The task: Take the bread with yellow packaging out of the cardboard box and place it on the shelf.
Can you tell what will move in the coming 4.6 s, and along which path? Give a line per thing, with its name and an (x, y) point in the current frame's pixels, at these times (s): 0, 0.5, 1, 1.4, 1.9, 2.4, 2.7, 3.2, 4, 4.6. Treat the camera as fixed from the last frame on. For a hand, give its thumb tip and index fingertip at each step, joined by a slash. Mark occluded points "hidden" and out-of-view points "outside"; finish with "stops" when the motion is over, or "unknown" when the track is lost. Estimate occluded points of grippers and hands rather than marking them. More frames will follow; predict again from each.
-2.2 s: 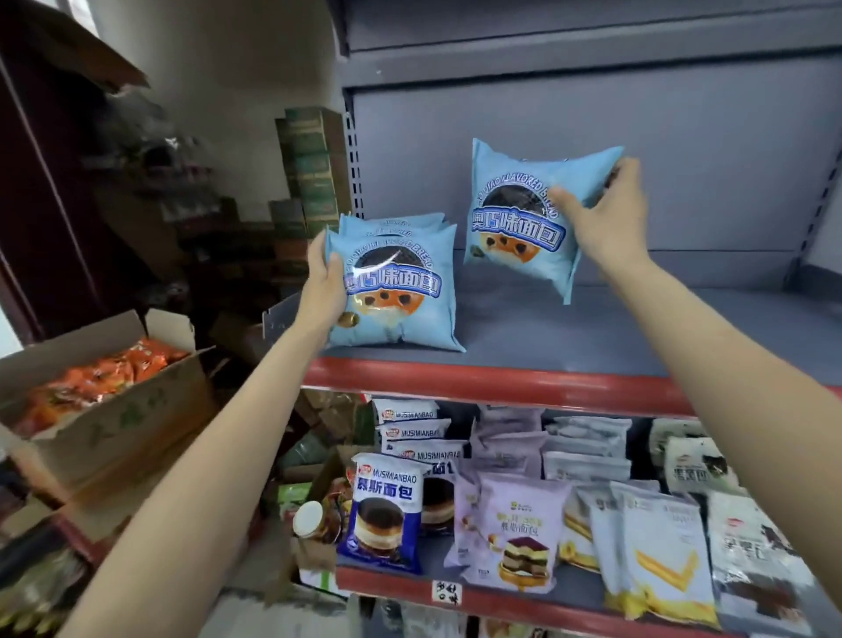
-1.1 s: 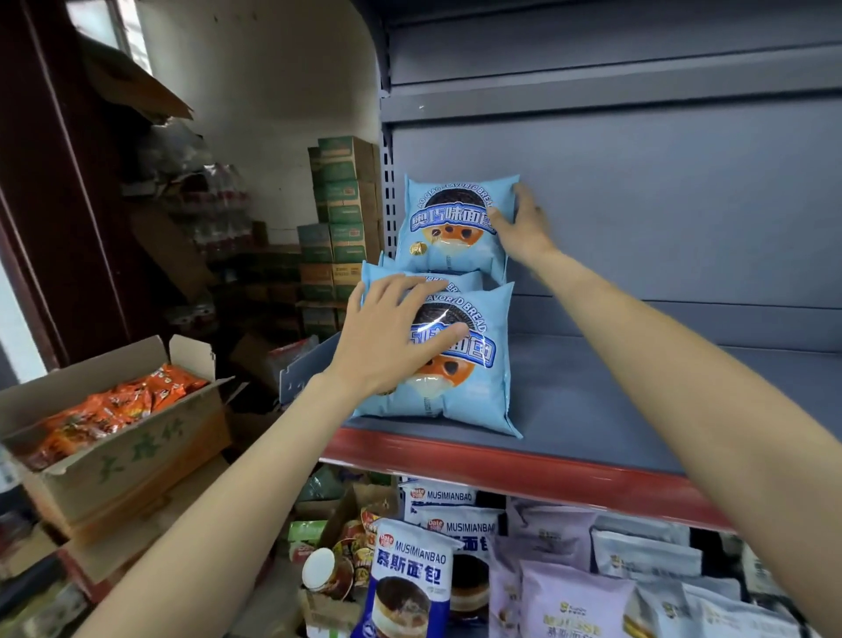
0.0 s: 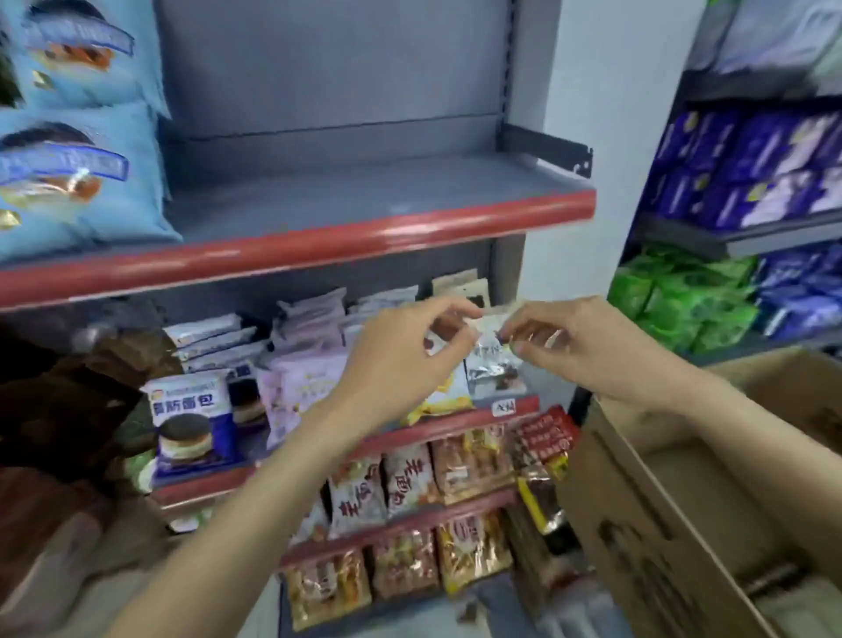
yellow mousse bread pack: hidden outside outside outside outside outside outside outside (434, 241) (287, 63)
yellow mousse bread pack: hidden outside outside outside outside outside outside (769, 511) (218, 341) (159, 108)
left hand: (475, 326)/(487, 314) (766, 559)/(777, 546) outside outside outside outside outside (798, 530)/(677, 488) (194, 370)/(165, 346) (133, 106)/(122, 118)
right hand: (510, 345)/(499, 336) outside/(837, 572) outside outside outside outside outside outside (487, 303)/(501, 257) (328, 96)/(331, 58)

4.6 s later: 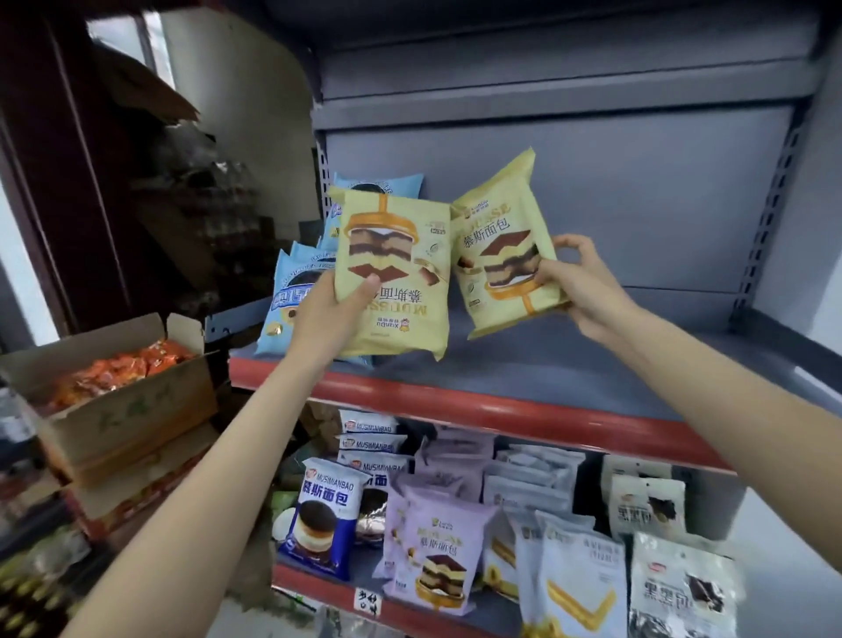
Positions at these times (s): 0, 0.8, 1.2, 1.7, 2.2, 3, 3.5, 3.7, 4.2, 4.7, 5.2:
yellow mousse bread pack: (503, 247) hidden hidden (486, 227) stops
yellow mousse bread pack: (392, 274) (463, 273) (485, 291) (464, 284) (458, 278) stops
left hand: (376, 272)/(366, 275) (460, 262)/(469, 231) (505, 257)/(510, 258) (455, 264)/(464, 224) (526, 301)/(541, 303) unknown
right hand: (533, 274)/(545, 244) (541, 251)/(540, 241) (519, 267)/(526, 236) (469, 301)/(492, 241) (597, 328)/(589, 304) unknown

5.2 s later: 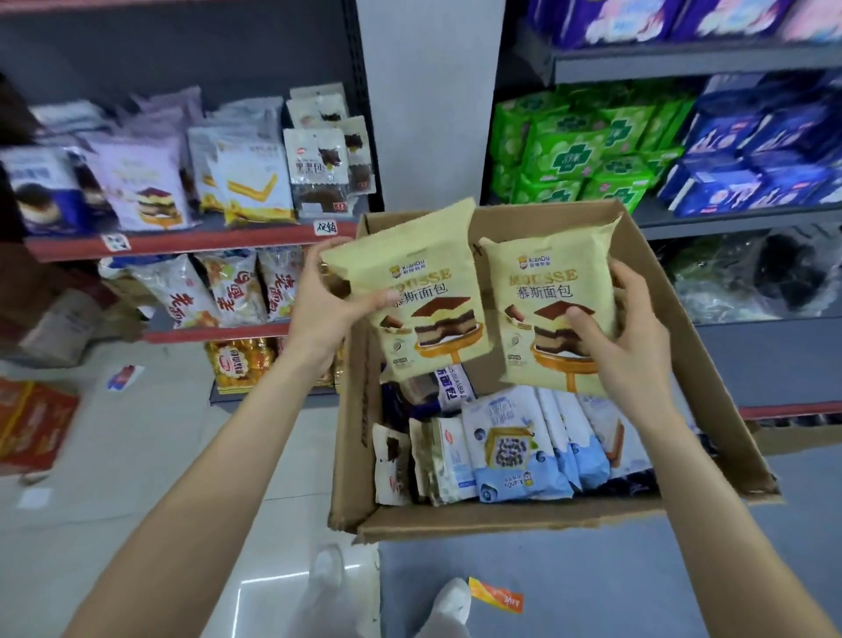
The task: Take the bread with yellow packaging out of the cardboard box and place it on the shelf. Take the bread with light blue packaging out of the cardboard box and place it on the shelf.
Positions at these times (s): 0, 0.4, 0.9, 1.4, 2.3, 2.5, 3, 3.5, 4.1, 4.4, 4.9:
yellow mousse bread pack: (421, 292) (210, 206) outside outside outside outside outside hidden hidden hidden hidden
yellow mousse bread pack: (553, 309) (356, 189) outside outside outside outside stops
light blue toast pack: (513, 445) (513, 445) (513, 445) (513, 445) (513, 445) (513, 445) (513, 445) (513, 445) (508, 445) (503, 441) (479, 428)
light blue toast pack: (558, 441) (558, 441) hidden hidden hidden hidden hidden hidden (551, 420) (542, 419) (531, 412)
left hand: (402, 296)/(354, 244) (111, 148)/(52, 117) outside outside outside outside outside/(15, 114) (320, 344)/(340, 331) (508, 430)/(512, 358) (507, 435)/(518, 360) (487, 407)/(469, 392)
right hand: (571, 307)/(599, 258) (394, 175)/(418, 94) outside outside outside outside (99, 154)/(107, 144) (439, 390)/(439, 377) (546, 434)/(555, 376) (536, 434)/(539, 372) (536, 418)/(532, 372)

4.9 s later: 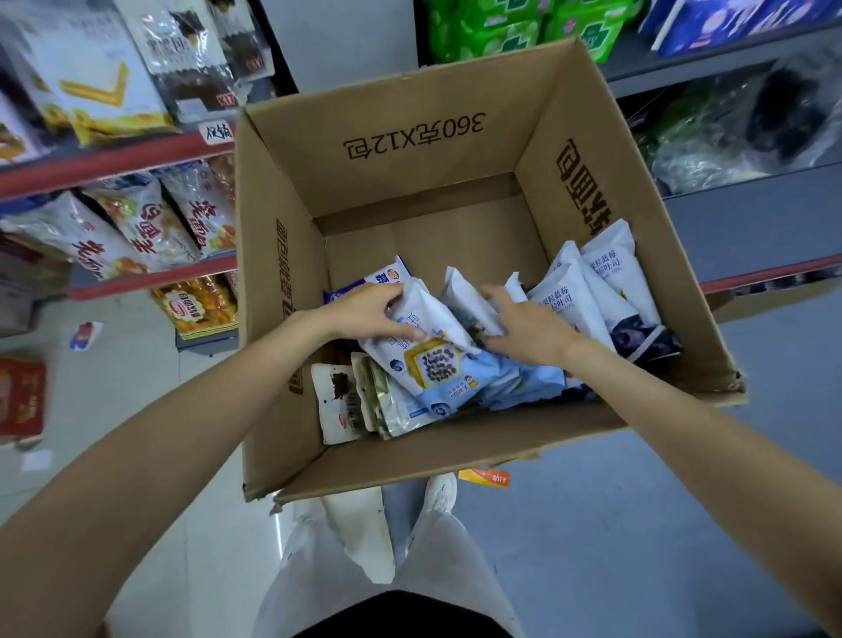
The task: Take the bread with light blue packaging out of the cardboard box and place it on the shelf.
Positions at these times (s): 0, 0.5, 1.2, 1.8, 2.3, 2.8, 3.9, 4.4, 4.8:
light blue toast pack: (432, 353) (375, 281) (43, 172) outside outside outside outside outside outside
light blue toast pack: (484, 329) (492, 270) (181, 131) outside hidden hidden hidden hidden hidden
left hand: (428, 334)/(410, 319) (352, 252)/(348, 252) (43, 216)/(11, 188) outside outside unknown
right hand: (486, 337)/(481, 285) (527, 257)/(516, 225) (379, 127)/(338, 72) outside unknown

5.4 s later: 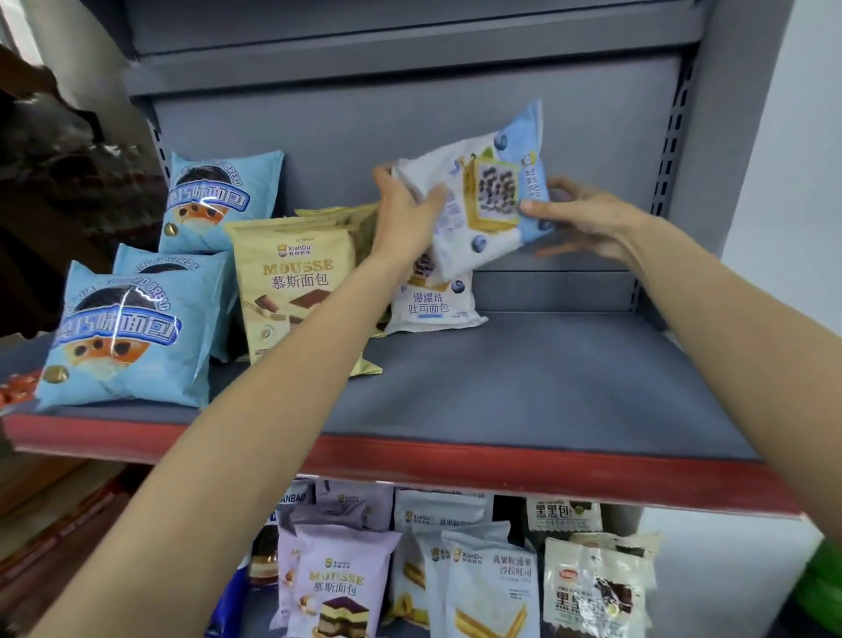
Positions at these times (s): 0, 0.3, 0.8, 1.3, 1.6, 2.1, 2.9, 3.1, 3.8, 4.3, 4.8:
light blue toast pack: (480, 195) (451, 238) (441, 275) (449, 305) (463, 276) (448, 311) (434, 335) stops
left hand: (440, 187)/(410, 174) (429, 281)/(406, 220) (443, 298)/(417, 251) (437, 318)/(430, 301) (437, 304)/(437, 277) (442, 310)/(439, 267) unknown
right hand: (516, 217)/(517, 195) (464, 243)/(460, 209) (454, 265)/(442, 188) (467, 313)/(480, 272) (469, 323)/(475, 251) (482, 330)/(486, 267) unknown

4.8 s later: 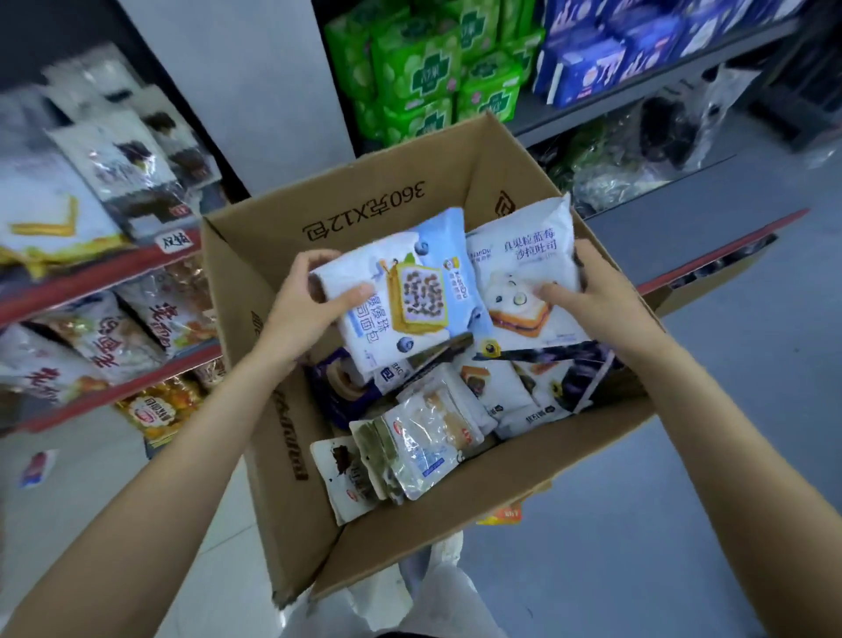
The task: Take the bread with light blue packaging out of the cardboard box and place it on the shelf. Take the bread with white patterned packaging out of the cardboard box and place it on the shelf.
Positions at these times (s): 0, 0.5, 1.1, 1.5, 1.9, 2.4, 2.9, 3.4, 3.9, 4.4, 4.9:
light blue toast pack: (405, 296) (68, 250) outside outside outside outside hidden hidden hidden hidden hidden
white patterned blueberry toast pack: (526, 283) (234, 221) outside outside outside outside outside hidden hidden hidden hidden
left hand: (371, 289)/(343, 261) outside outside outside outside outside outside outside outside/(17, 394) (411, 346)/(421, 324) (485, 326)/(485, 303)
right hand: (531, 280)/(544, 263) (289, 191)/(281, 151) outside outside outside outside outside outside (215, 423)/(194, 418) (547, 344)/(553, 306) (548, 333)/(548, 316)

